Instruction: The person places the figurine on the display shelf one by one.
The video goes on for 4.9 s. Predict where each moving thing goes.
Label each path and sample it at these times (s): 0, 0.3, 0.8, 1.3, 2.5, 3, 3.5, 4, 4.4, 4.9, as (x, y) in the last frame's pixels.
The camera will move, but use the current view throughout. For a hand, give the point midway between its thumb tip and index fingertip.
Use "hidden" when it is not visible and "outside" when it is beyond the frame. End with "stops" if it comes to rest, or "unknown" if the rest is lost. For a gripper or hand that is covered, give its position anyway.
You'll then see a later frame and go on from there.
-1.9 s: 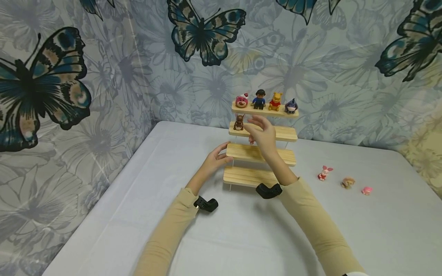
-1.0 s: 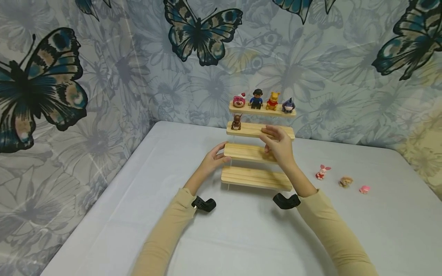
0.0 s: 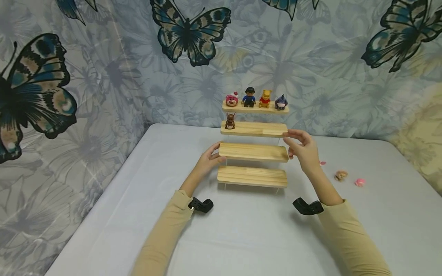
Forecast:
Piglet figurine: (321, 164) (321, 164) (321, 164) (321, 164) (317, 168) (317, 168) (317, 168) (313, 157) (314, 145) (307, 138)
right hand: (292, 135) (314, 136) (327, 147) (328, 156) (326, 163) (325, 163) (325, 162) (323, 152) (322, 141) (316, 132)

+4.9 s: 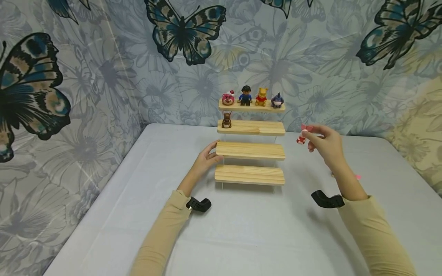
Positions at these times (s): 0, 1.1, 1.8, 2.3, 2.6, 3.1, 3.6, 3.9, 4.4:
Piglet figurine: (303, 136) (265, 124) (250, 122) (244, 121) stops
right hand: (312, 130) (273, 116) (257, 113) (250, 112) stops

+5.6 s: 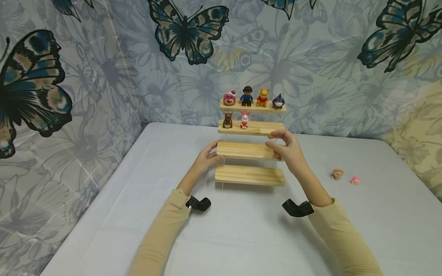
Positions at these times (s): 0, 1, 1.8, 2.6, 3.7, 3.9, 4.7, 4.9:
right hand: (275, 138) (288, 152) (297, 159) (314, 165) (342, 166) (343, 164) (342, 170) (343, 169)

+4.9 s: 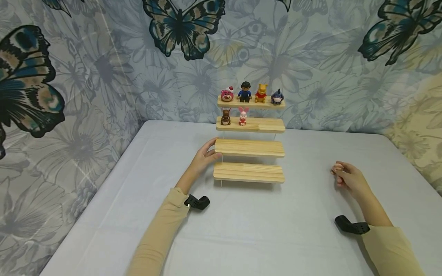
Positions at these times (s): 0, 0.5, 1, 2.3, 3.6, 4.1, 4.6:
tan monkey figurine: (336, 169) (336, 169) (332, 167) (315, 147) (276, 123) (267, 119) (261, 119)
right hand: (342, 165) (344, 166) (339, 163) (323, 141) (284, 120) (275, 116) (268, 115)

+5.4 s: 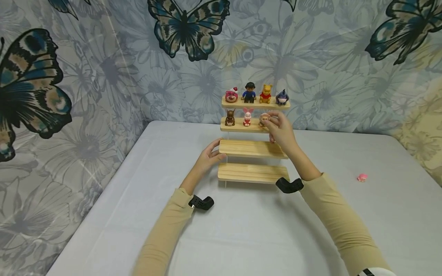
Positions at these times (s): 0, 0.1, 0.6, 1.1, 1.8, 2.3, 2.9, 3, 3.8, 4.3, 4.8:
right hand: (272, 116) (272, 116) (272, 115) (280, 116) (320, 123) (351, 134) (373, 147) (374, 151) (372, 171) (370, 176) (369, 175)

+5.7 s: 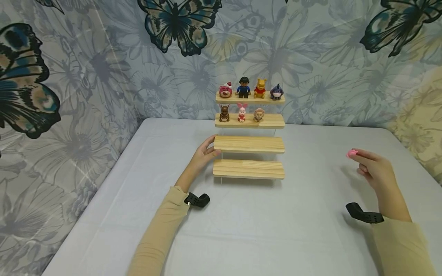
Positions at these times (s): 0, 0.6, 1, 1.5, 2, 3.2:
small bright pink figurine: (352, 153) (339, 132) (330, 124) (303, 120) (276, 114) (274, 117)
right hand: (359, 153) (347, 131) (336, 124) (307, 118) (282, 113) (281, 114)

